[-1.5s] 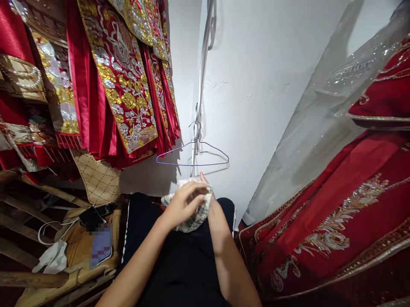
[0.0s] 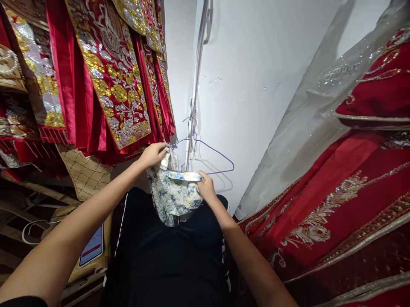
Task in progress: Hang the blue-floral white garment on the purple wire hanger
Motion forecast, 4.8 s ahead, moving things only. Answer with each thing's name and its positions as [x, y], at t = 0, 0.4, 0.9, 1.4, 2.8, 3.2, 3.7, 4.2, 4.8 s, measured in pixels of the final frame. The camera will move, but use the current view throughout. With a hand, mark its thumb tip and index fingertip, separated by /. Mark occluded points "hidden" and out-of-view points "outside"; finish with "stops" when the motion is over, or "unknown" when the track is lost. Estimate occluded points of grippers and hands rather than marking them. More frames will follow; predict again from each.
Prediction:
blue-floral white garment: [176, 189] [186, 188] [195, 183] [189, 178] [193, 170] [194, 171] [191, 170] [192, 204] [127, 211]
purple wire hanger: [197, 153] [196, 148] [197, 142] [196, 141] [196, 123] [202, 127] [199, 128] [196, 158] [130, 171]
left hand: [167, 152]/[171, 150] [168, 151]/[170, 154] [175, 147]/[175, 146] [169, 149]/[165, 152] [186, 126]/[183, 133] [192, 127]/[189, 131] [191, 131]/[189, 133] [200, 146]/[193, 151] [162, 140]/[174, 150]
right hand: [199, 181]/[195, 180] [226, 169]/[232, 154] [228, 152]/[223, 153] unknown

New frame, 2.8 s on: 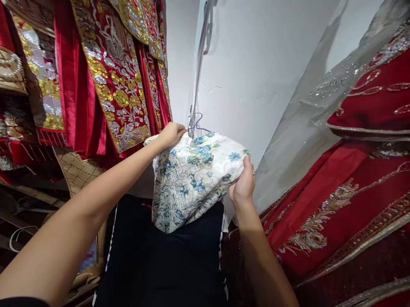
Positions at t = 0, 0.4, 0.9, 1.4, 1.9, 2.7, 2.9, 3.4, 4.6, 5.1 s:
blue-floral white garment: [192, 175] [193, 176] [190, 176] [191, 210] [124, 217] [172, 185] [174, 185] [172, 184] [180, 181] [178, 184]
purple wire hanger: [197, 130] [202, 133] [200, 135] [196, 165] [134, 177] [178, 155] [179, 154] [184, 152] stops
left hand: [186, 132]/[182, 138] [192, 133]/[188, 137] [190, 136]/[188, 138] [199, 152]/[193, 157] [163, 145]/[173, 155] [160, 189]/[162, 189] [160, 195]/[159, 192] [171, 206]/[171, 198] [176, 210]/[177, 210] [174, 207]/[173, 211]
right hand: [244, 159]/[234, 155] [248, 163]/[240, 159] [240, 159]/[223, 177] [206, 216]/[200, 209] [174, 188]/[173, 166] [199, 172]/[208, 158] [193, 183]/[204, 175] [180, 198]/[181, 208] [176, 207]/[175, 213] [184, 169]/[182, 172]

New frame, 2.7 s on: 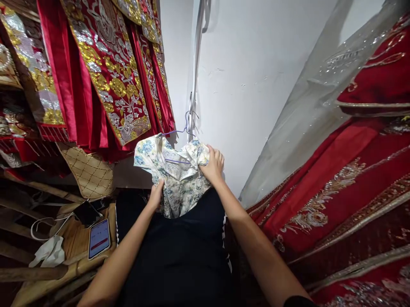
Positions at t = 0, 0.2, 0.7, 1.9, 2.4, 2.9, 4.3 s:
blue-floral white garment: [176, 175] [177, 175] [175, 175] [183, 171] [181, 174] [183, 174] [192, 168]
left hand: [164, 180]/[166, 179] [165, 186]/[163, 182] [176, 194]/[175, 188] [181, 199]/[182, 198] [178, 195]/[178, 199] [180, 173]/[180, 164] [140, 156]/[138, 162]
right hand: [202, 161]/[210, 147] [196, 172]/[206, 164] [184, 187]/[186, 196] [180, 196]/[180, 201] [186, 159]/[185, 162] [188, 148]/[186, 155] [184, 185]/[184, 193]

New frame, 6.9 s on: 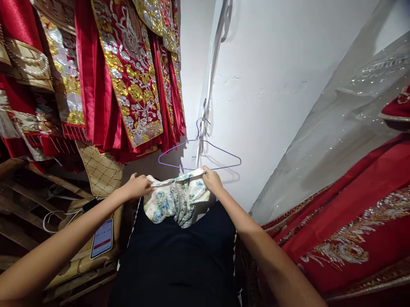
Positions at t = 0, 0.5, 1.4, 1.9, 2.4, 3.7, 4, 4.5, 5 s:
blue-floral white garment: [181, 199] [187, 195] [191, 184] [197, 181] [195, 181] [185, 181] [190, 174] [190, 174] [188, 177]
purple wire hanger: [199, 153] [199, 153] [206, 149] [202, 144] [199, 142] [209, 147] [203, 145] [207, 153] [207, 153]
right hand: [204, 176]/[203, 175] [211, 182]/[213, 182] [226, 168]/[235, 154] [233, 160]/[239, 166] [225, 156]/[219, 158] [222, 174]/[230, 158] [212, 166]/[221, 145] [191, 191]/[192, 188] [198, 195]/[197, 193]

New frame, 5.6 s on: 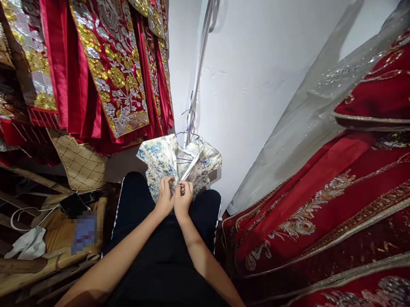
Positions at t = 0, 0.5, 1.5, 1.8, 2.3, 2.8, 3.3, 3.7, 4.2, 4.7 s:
blue-floral white garment: [179, 166] [180, 167] [179, 169] [182, 171] [183, 174] [182, 178] [192, 184] [186, 195] [184, 187] [176, 188]
left hand: [177, 190]/[177, 180] [177, 188]/[181, 187] [176, 190]/[176, 193] [181, 178]/[183, 176] [188, 131]/[187, 133] [157, 175]/[152, 179] [192, 174]/[192, 178] [189, 171]/[195, 175] [165, 189]/[154, 198] [156, 199]/[155, 194]
right hand: [180, 187]/[177, 185] [179, 187]/[178, 191] [193, 151]/[193, 151] [195, 148]/[192, 150] [193, 154]/[191, 157] [181, 184]/[179, 189] [197, 178]/[195, 177] [187, 180]/[185, 181] [204, 162]/[207, 159] [200, 160]/[204, 168]

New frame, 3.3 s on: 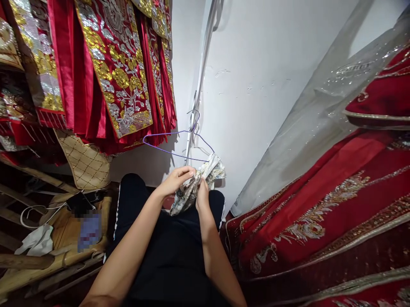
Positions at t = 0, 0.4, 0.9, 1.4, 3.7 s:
blue-floral white garment: [195, 183] [189, 194] [188, 187] [179, 188] [185, 170]
purple wire hanger: [183, 144] [183, 144] [183, 144] [183, 144] [192, 128]
left hand: [195, 174]/[195, 177] [192, 171]/[199, 174] [168, 189]/[158, 197] [159, 198]/[158, 194] [163, 134]/[159, 139]
right hand: [201, 178]/[198, 177] [191, 180]/[189, 181] [207, 161]/[210, 159] [203, 160]/[207, 167] [235, 143]/[224, 150]

